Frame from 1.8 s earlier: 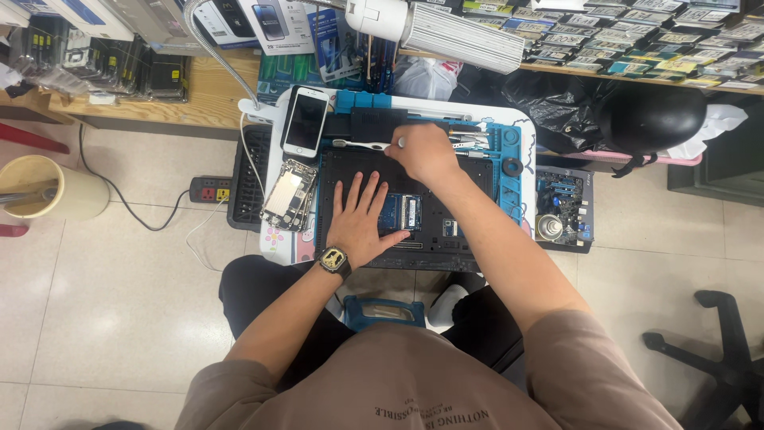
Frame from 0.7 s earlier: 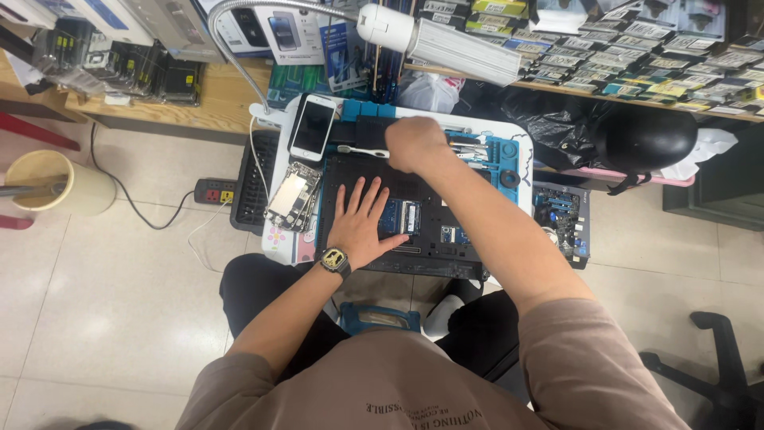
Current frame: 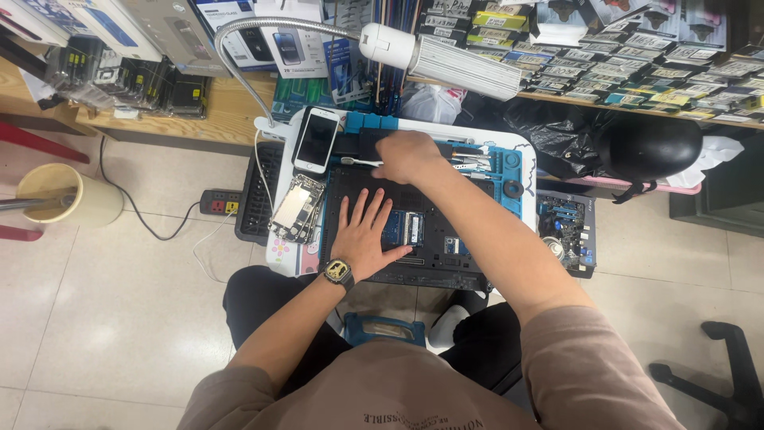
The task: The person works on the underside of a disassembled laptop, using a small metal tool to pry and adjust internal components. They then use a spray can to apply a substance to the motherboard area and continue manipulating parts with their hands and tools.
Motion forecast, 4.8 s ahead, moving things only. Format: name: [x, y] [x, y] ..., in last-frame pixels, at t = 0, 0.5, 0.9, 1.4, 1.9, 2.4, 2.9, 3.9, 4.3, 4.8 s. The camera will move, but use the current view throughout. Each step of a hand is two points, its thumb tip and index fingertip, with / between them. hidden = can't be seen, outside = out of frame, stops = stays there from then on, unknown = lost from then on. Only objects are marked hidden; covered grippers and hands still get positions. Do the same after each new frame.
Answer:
small silver metal tool: hidden hidden hidden hidden hidden hidden [470, 217] [550, 290] [516, 255] [518, 255]
left hand: [411, 249]/[391, 203] [411, 248]/[391, 202] [411, 248]/[391, 202] [412, 248]/[391, 202] [411, 247]/[391, 202] [412, 248]/[392, 202] [399, 198]/[393, 185] [400, 174]/[397, 174] [398, 174]/[396, 172] [398, 178]/[391, 171]
right hand: [387, 163]/[388, 161] [395, 160]/[392, 159] [395, 160]/[401, 157] [403, 158]/[402, 157] [403, 162]/[400, 162] [413, 160]/[405, 161] [465, 217]/[468, 212] [551, 295]/[560, 288] [517, 263]/[522, 255] [519, 263]/[524, 256]

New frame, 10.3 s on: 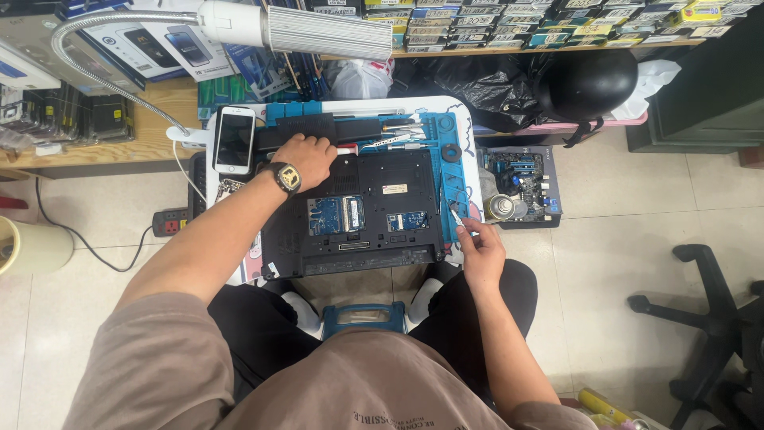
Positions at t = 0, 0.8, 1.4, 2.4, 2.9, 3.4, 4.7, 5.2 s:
small silver metal tool: [458, 220] [360, 194] [342, 191] hidden hidden hidden hidden hidden
left hand: [327, 164]/[324, 158] [350, 258]/[319, 206] stops
right hand: [462, 229]/[466, 221] [360, 195]/[360, 189] [342, 191]/[348, 190] [334, 188]/[337, 187] [327, 189]/[328, 183] [321, 186]/[330, 184] [332, 179]/[339, 179] [331, 169]/[338, 167]

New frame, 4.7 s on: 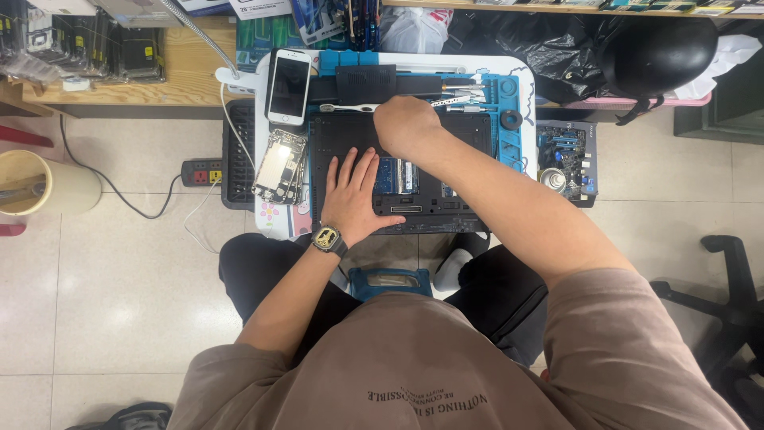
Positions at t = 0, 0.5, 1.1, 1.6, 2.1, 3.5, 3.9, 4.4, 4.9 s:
small silver metal tool: hidden hidden [474, 166] [387, 140] hidden hidden hidden hidden hidden
right hand: [392, 134]/[400, 134] [400, 122]/[405, 121] [477, 177]/[479, 166] [379, 142]/[383, 137] [340, 137]/[347, 134] [328, 132]/[332, 142] [328, 134]/[334, 146] [337, 136]/[333, 143] [319, 140]/[326, 131]

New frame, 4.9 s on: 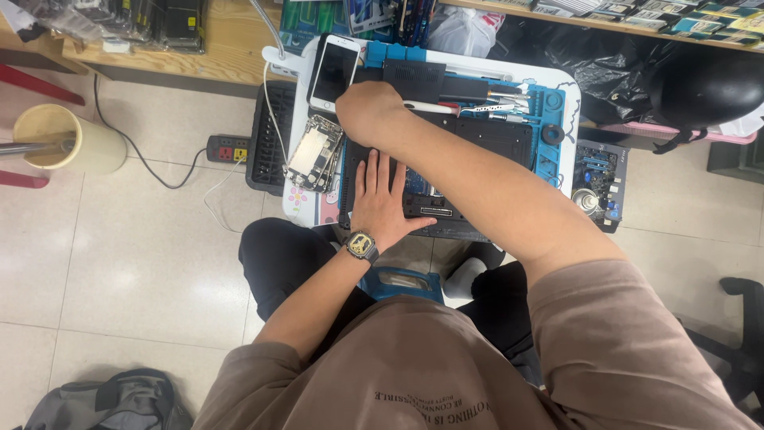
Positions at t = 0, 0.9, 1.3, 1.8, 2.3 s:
small silver metal tool: hidden hidden [370, 118] [377, 88] [372, 93]
right hand: [358, 130]/[365, 121] [373, 122]/[373, 122] [376, 107]/[385, 107] [372, 66]/[387, 72] [365, 75]/[381, 79]

